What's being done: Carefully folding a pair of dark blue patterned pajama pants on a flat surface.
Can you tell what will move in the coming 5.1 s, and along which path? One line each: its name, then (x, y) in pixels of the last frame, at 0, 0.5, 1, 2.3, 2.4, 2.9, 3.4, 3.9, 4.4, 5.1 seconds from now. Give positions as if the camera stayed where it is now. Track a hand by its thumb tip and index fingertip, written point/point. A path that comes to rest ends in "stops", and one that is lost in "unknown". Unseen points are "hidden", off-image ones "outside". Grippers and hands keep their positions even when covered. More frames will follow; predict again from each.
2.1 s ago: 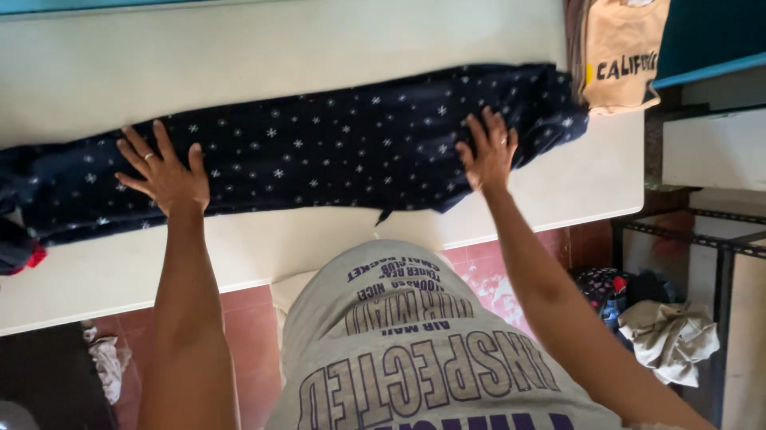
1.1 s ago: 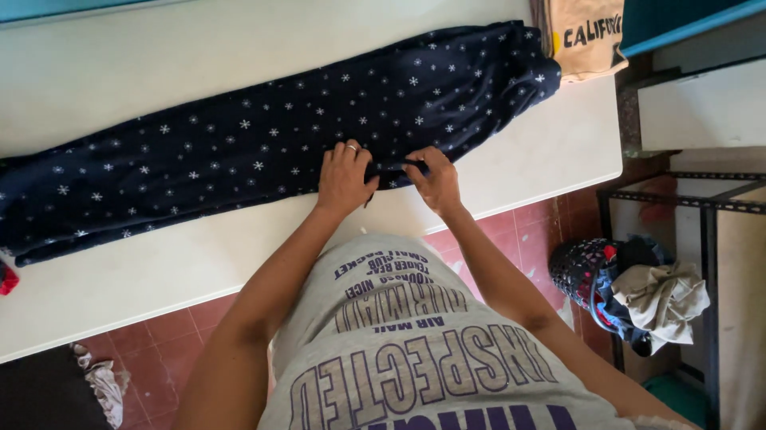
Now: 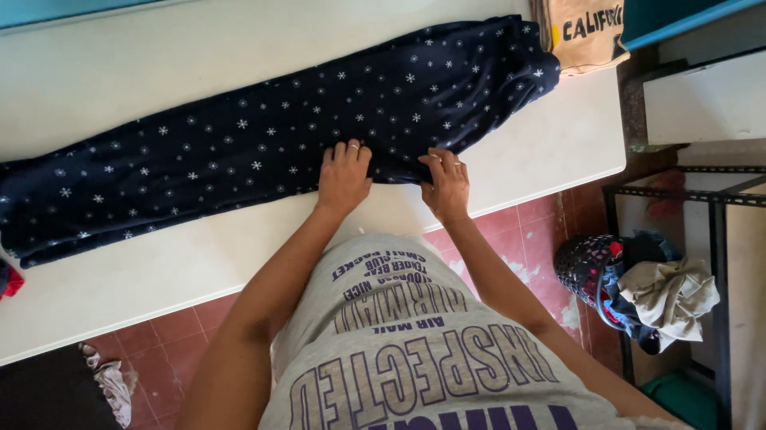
dark blue snowflake pajama pants: (291, 133) (290, 137) (290, 134) (301, 152) (301, 157) (287, 174) (291, 178) (287, 180) (283, 184) (295, 180)
left hand: (370, 180)/(365, 153) (352, 172)/(353, 164) (355, 180)/(352, 174) (42, 229)/(55, 245) (44, 230)/(46, 245) (56, 258)/(7, 293) (384, 194)/(391, 180) (382, 222)/(402, 197) (411, 212)/(436, 204) (422, 214)/(441, 204)
right hand: (429, 183)/(424, 159) (436, 178)/(428, 157) (436, 178)/(427, 158) (442, 186)/(434, 177) (443, 188)/(435, 178) (426, 202)/(419, 190) (490, 144)/(496, 140) (533, 122)/(539, 123) (524, 105)/(536, 105) (528, 77)/(536, 75)

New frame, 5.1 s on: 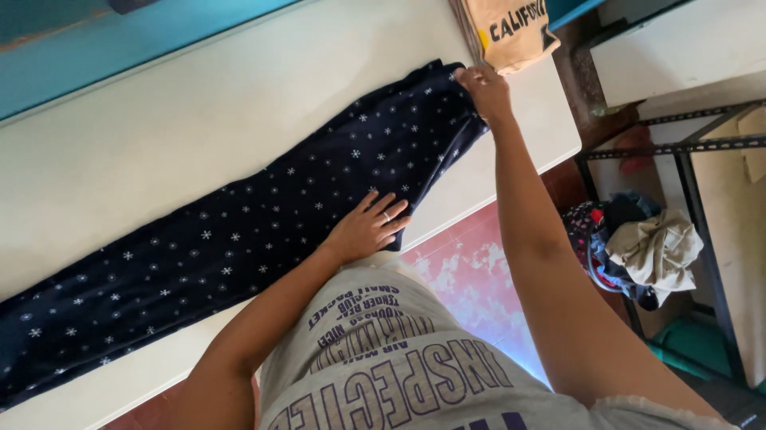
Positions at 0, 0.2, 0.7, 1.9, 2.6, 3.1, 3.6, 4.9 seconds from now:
dark blue snowflake pajama pants: (257, 234) (255, 233) (262, 233) (268, 217) (198, 147) (224, 204) (282, 220) (333, 178)
left hand: (389, 235)/(405, 221) (389, 246)/(407, 220) (372, 220)/(380, 198) (135, 256)/(107, 245) (0, 330)/outside (72, 356)/(68, 357) (123, 321)/(116, 318) (424, 135)/(425, 84)
right hand: (458, 79)/(467, 74) (455, 61)/(468, 62) (432, 79)/(423, 58) (421, 80)/(431, 58) (455, 1)/outside (450, 126)/(441, 126) (515, 169)/(508, 165) (544, 91)/(553, 94)

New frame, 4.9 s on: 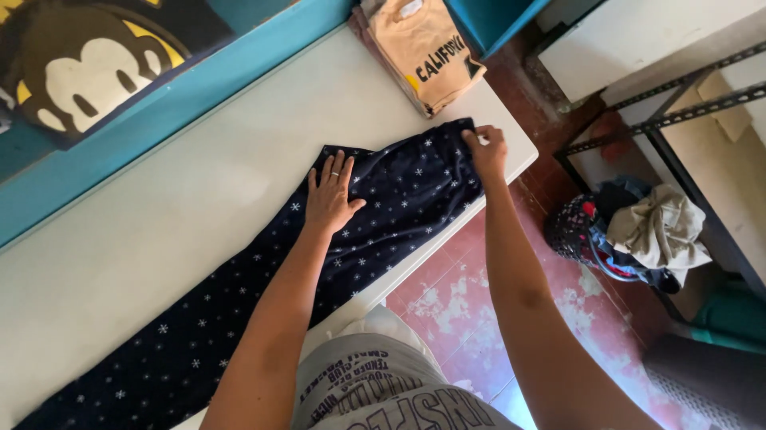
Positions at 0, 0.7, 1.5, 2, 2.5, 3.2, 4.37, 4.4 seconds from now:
dark blue snowflake pajama pants: (285, 265) (276, 278) (274, 288) (259, 283) (262, 262) (253, 286) (233, 295) (234, 295)
left hand: (363, 202)/(349, 157) (363, 209)/(341, 158) (376, 244)/(366, 204) (379, 275)/(384, 235) (302, 299)/(285, 269) outside outside outside
right hand: (467, 131)/(478, 131) (423, 170)/(427, 157) (499, 148)/(505, 158) (346, 184)/(346, 159) (327, 168)/(333, 135) (322, 173)/(331, 140) (341, 255)/(337, 246) (343, 251)/(340, 245)

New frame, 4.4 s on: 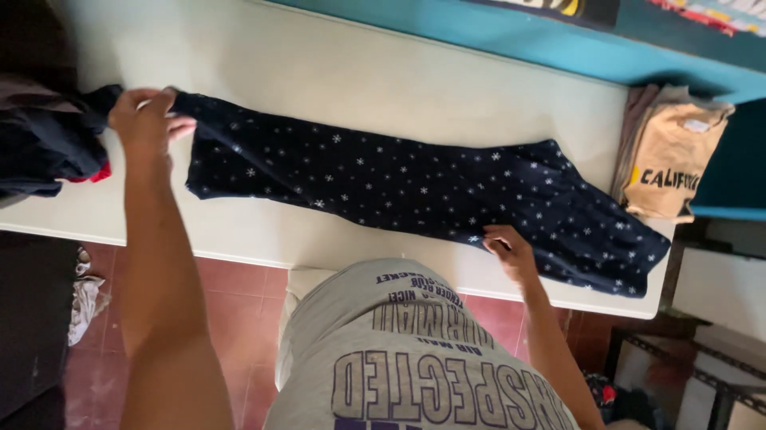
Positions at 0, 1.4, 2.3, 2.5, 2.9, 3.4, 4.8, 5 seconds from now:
dark blue snowflake pajama pants: (414, 189) (426, 177) (421, 184) (416, 185) (422, 194) (433, 196) stops
left hand: (168, 92)/(159, 90) (206, 139)/(190, 145) (185, 158)/(184, 167) (173, 161)/(173, 165) (162, 160)/(160, 165) (367, 207)/(375, 188) (402, 246)/(421, 226) (401, 247)/(419, 226)
right hand: (487, 241)/(489, 234) (403, 226)/(401, 213) (400, 243)/(398, 219) (405, 237)/(400, 222) (407, 236)/(410, 228) (455, 174)/(479, 149) (520, 132)/(522, 131) (489, 160)/(486, 154)

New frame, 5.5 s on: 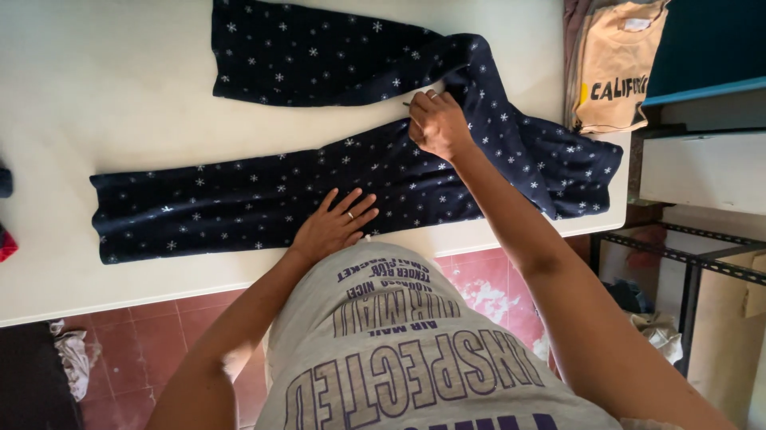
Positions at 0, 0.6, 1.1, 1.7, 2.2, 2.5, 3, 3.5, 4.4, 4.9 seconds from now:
dark blue snowflake pajama pants: (385, 177) (370, 178) (379, 175) (378, 174) (374, 178) (377, 176) (380, 176) (373, 184) (370, 185) (375, 180)
left hand: (363, 236)/(376, 210) (340, 198)/(338, 198) (118, 186)/(97, 190) (65, 172)/(60, 180) (105, 198)/(80, 210) (293, 144)/(290, 137) (415, 219)/(432, 191) (407, 230)/(425, 203) (405, 231)/(424, 204) (398, 209)/(411, 192)
right hand: (415, 121)/(414, 113) (383, 146)/(385, 145) (343, 198)/(338, 170) (341, 201)/(337, 164) (339, 199)/(340, 158) (412, 168)/(424, 144) (570, 123)/(569, 129) (451, 141)/(455, 111) (464, 106)/(468, 104) (456, 108)/(458, 102)

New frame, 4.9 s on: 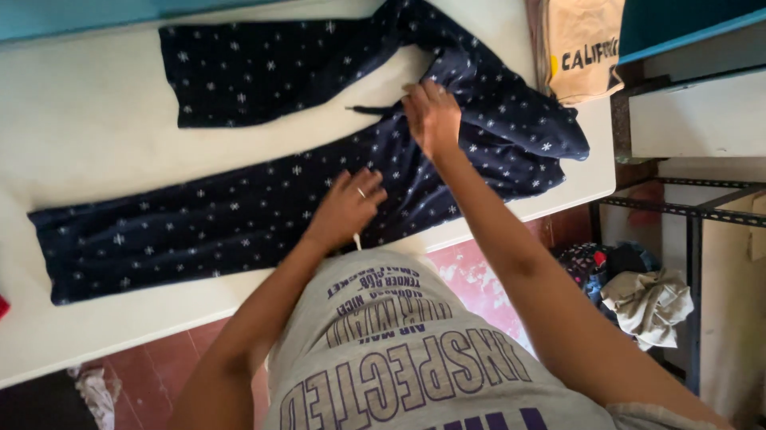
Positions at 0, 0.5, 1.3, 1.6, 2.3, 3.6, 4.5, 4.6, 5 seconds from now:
dark blue snowflake pajama pants: (341, 189) (340, 187) (319, 193) (319, 193) (319, 193) (338, 195) (327, 193) stops
left hand: (371, 212)/(381, 193) (332, 186)/(337, 153) (304, 268)/(307, 240) (300, 283)/(303, 254) (156, 234)/(131, 223) (434, 192)/(446, 161) (323, 228)/(312, 196) (270, 218)/(245, 192) (203, 236)/(162, 215)
right hand: (405, 103)/(406, 96) (361, 244)/(346, 221) (290, 200)/(271, 183) (286, 198)/(262, 176) (280, 230)/(255, 208) (443, 220)/(448, 218) (490, 167)/(513, 150) (489, 167)/(513, 149) (484, 164)/(509, 146)

